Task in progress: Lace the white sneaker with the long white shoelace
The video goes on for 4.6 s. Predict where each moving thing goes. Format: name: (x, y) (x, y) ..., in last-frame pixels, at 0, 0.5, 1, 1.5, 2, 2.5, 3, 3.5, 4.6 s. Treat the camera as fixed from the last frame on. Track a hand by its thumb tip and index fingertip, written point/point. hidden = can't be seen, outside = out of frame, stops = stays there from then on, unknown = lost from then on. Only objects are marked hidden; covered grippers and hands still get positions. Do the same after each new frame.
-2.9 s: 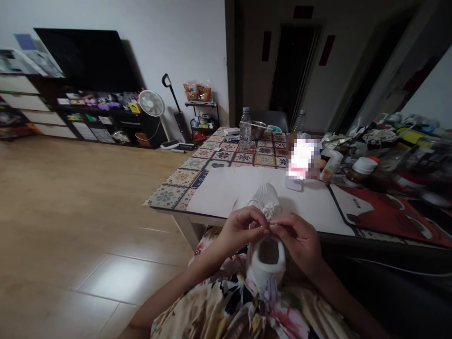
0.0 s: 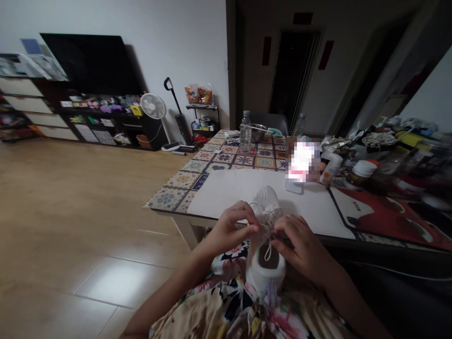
white shoelace: (268, 238) (269, 237) (278, 247) (270, 233) (273, 232) (274, 235) (272, 247) (276, 249) (269, 221)
left hand: (263, 228)/(258, 232) (270, 249)/(265, 239) (269, 246)/(267, 240) (271, 243)/(259, 242) (248, 233)/(246, 240) (232, 239)/(231, 245) (275, 254)/(270, 241) (279, 261)/(277, 263) (239, 199)/(235, 205)
right hand: (272, 239)/(274, 238) (272, 230)/(274, 238) unknown

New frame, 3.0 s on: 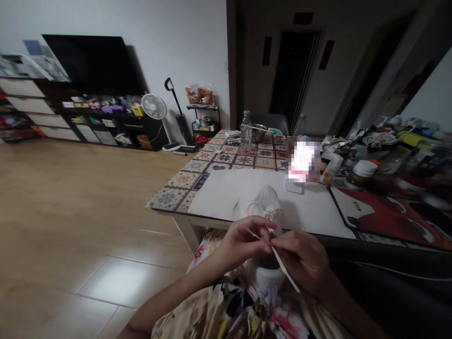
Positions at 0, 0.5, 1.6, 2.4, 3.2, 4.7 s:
white shoelace: (273, 247) (277, 249) (270, 221) (268, 232) (270, 228) (271, 226)
left hand: (275, 254)/(270, 241) (280, 261)/(277, 263) (239, 199)/(235, 205) (249, 237)/(248, 244) (267, 235)/(267, 239) (272, 232)/(267, 231)
right hand: (279, 249)/(272, 250) (287, 244)/(288, 248) (321, 216)/(317, 223) (286, 240)/(286, 246) (274, 228)/(272, 230) (270, 232)/(274, 236)

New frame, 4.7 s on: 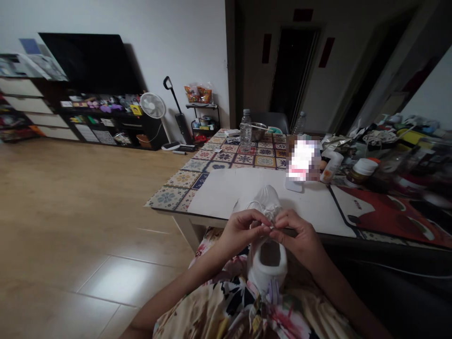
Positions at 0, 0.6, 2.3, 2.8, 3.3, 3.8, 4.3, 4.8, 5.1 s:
white shoelace: (271, 225) (272, 231) (273, 242) (269, 245) (274, 233) (271, 245) (277, 245) (269, 238) (270, 238)
left hand: (273, 231)/(267, 230) (273, 231)/(266, 229) (271, 245)/(267, 238) (272, 250)/(267, 250) (198, 227)/(208, 234) (275, 255)/(278, 238) (278, 263)/(275, 263) (274, 244)/(273, 247) (274, 240)/(271, 245)
right hand: (270, 231)/(275, 235) (269, 236)/(273, 236) (332, 325)/(318, 309) (275, 246)/(269, 247) (352, 224)/(345, 237) (274, 247)/(273, 251) (287, 236)/(289, 243) (273, 242)/(273, 247) (278, 247)/(266, 241)

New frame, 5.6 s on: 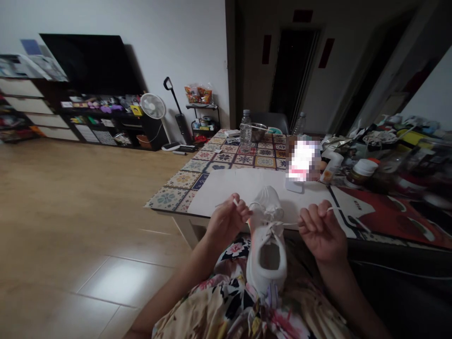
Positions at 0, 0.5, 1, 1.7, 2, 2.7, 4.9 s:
white shoelace: (272, 225) (270, 230) (271, 232) (271, 229) (272, 225) (271, 224) (276, 239)
left hand: (240, 197)/(236, 203) (257, 227)/(253, 230) (249, 237)/(245, 240) (273, 237)/(271, 224) (274, 231)/(268, 230) (271, 231)/(269, 231) (268, 248)/(268, 238)
right hand: (327, 210)/(322, 221) (286, 233)/(296, 243) (298, 245)/(298, 249) (273, 231)/(273, 231) stops

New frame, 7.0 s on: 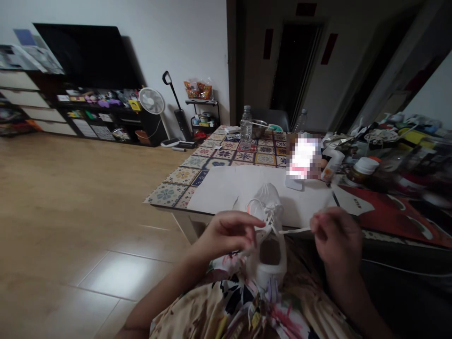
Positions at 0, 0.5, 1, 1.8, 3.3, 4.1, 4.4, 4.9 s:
white shoelace: (273, 231) (273, 241) (275, 233) (270, 229) (271, 223) stops
left hand: (254, 245)/(258, 231) (275, 248)/(269, 248) (273, 244)/(275, 240) (234, 194)/(230, 197) (270, 230)/(266, 235) (272, 230)/(263, 227) (272, 229)/(268, 227) (271, 228)/(268, 227)
right hand: (320, 217)/(316, 222) (282, 247)/(275, 251) (280, 242)/(272, 242) (330, 207)/(325, 218) (273, 226)/(269, 226) (271, 226)/(270, 221) (272, 228)/(271, 231) (271, 231)/(265, 232)

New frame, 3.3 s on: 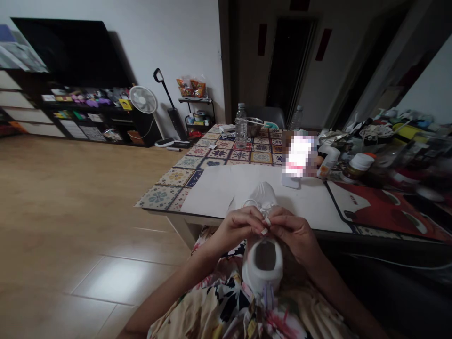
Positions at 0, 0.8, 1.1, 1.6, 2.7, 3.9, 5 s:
white shoelace: (266, 224) (265, 221) (264, 223) (264, 224) (268, 240) (266, 234) (273, 244)
left hand: (266, 232)/(262, 237) (267, 232)/(258, 229) (268, 231)/(264, 228) (266, 230)/(264, 228) (263, 247)/(263, 235) (207, 229)/(208, 234) (272, 251)/(266, 245)
right hand: (268, 227)/(265, 228) (267, 228)/(266, 222) (268, 230)/(267, 233) (267, 232)/(260, 234) (289, 271)/(290, 273) (347, 220)/(336, 223) (280, 249)/(269, 249)

